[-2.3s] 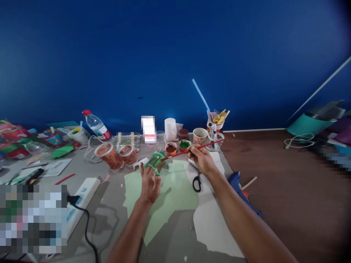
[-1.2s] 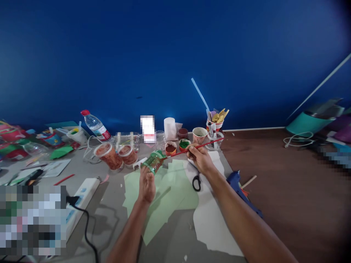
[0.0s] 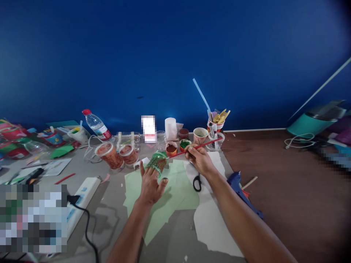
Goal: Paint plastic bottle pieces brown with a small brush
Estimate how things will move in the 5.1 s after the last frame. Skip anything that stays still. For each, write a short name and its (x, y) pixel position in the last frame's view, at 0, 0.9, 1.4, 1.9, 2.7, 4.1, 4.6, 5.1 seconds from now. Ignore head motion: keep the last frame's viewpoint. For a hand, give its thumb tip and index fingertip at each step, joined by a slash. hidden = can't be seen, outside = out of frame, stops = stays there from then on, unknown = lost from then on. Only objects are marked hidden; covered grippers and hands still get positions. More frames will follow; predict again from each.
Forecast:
green plastic bottle piece: (158, 163) (159, 163) (160, 163) (160, 163) (168, 170) (152, 162) (146, 160) (143, 160)
red paintbrush: (194, 150) (193, 150) (196, 148) (199, 146) (191, 158) (198, 153) (192, 157) (191, 159)
left hand: (166, 178)/(167, 162) (170, 179)/(167, 166) (170, 178)/(167, 168) (169, 178)/(167, 164) (168, 195)/(177, 173) (148, 174)/(160, 167) (141, 172)/(153, 174) (128, 168)/(145, 173)
right hand: (190, 147)/(189, 150) (190, 147)/(188, 150) (191, 146)/(189, 149) (194, 144)/(192, 147) (179, 155)/(174, 153) (190, 148)/(183, 149) (183, 156)/(180, 156) (180, 160)/(178, 158)

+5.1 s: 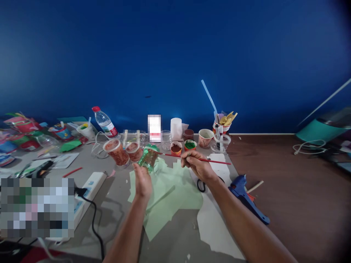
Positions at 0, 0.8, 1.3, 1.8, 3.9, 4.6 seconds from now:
left hand: (134, 164)/(150, 170) (124, 162)/(138, 151) (126, 162)/(141, 151) (127, 161)/(143, 151) unknown

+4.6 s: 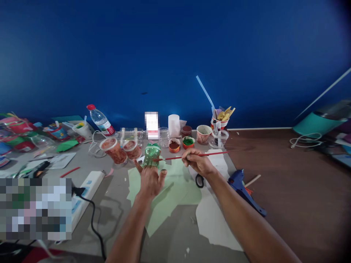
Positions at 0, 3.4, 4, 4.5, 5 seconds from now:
left hand: (164, 169)/(160, 175) (145, 165)/(156, 166) (152, 167)/(160, 160) (157, 168)/(162, 154) (161, 169)/(164, 155)

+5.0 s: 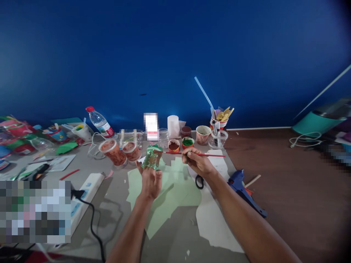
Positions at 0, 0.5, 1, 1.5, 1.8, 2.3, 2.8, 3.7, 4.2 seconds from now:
left hand: (160, 170)/(163, 156) (160, 170)/(163, 156) (159, 170)/(163, 155) (164, 171)/(163, 154) (164, 171)/(163, 155) (165, 171)/(162, 159) (167, 172)/(163, 170) (167, 171)/(163, 157) (166, 171)/(165, 162)
right hand: (187, 154)/(184, 154) (188, 153)/(186, 154) (191, 153)/(188, 154) (192, 152)/(189, 153) (192, 151)/(190, 153) (190, 155)/(187, 156) (191, 157)/(187, 158) (191, 156)/(187, 156) (184, 162)/(181, 160)

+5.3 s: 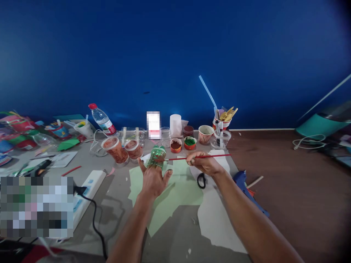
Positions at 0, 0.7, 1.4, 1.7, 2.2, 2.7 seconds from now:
left hand: (170, 169)/(164, 172) (171, 169)/(165, 171) (170, 168)/(165, 164) (169, 168)/(164, 169) (169, 168)/(165, 173) (167, 168)/(166, 164)
right hand: (191, 162)/(188, 161) (192, 158)/(189, 157) (191, 157)/(188, 157) (192, 157)/(189, 157) (193, 157)/(190, 157) (196, 156)/(194, 156)

